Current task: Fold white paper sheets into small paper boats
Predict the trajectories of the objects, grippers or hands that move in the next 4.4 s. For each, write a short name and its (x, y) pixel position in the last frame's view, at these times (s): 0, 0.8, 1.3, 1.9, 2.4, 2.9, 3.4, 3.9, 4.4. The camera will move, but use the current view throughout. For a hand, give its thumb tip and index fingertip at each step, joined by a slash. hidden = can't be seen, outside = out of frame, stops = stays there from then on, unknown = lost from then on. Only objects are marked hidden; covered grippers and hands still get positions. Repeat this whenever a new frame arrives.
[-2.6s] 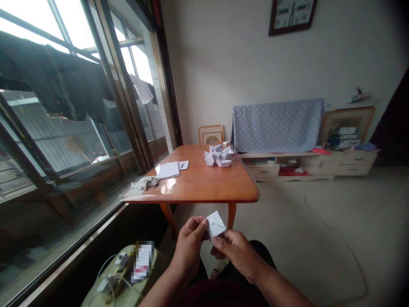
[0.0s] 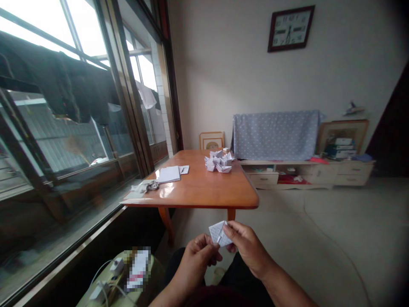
folded white paper: (220, 234) (222, 241) (221, 239) (218, 223) (217, 223) (214, 226) stops
left hand: (220, 244)/(216, 252) (221, 232)/(224, 239) (217, 229)/(219, 232) (203, 220)/(200, 223) (204, 221)/(202, 222) (213, 227)/(210, 224) stops
right hand: (227, 225)/(222, 237) (225, 233)/(226, 248) (226, 229)/(223, 242) (235, 219)/(227, 221) (236, 218)/(228, 222) (234, 221)/(227, 227) (222, 227)/(218, 239) (222, 231)/(219, 239) (227, 227)/(221, 238)

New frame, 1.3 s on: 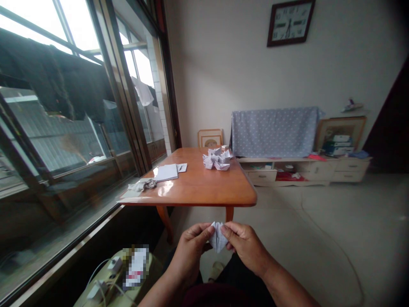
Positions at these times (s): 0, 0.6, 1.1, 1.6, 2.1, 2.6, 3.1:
folded white paper: (218, 237) (215, 221) (214, 222) (211, 224) stops
left hand: (214, 228)/(216, 231) (199, 219)/(197, 221) (201, 220)/(198, 220) (210, 226)/(207, 222) stops
right hand: (223, 227)/(220, 240) (233, 217)/(224, 219) (233, 216)/(226, 220) (231, 219)/(224, 225) (219, 226)/(215, 238) (220, 229)/(216, 237) (225, 225)/(218, 236)

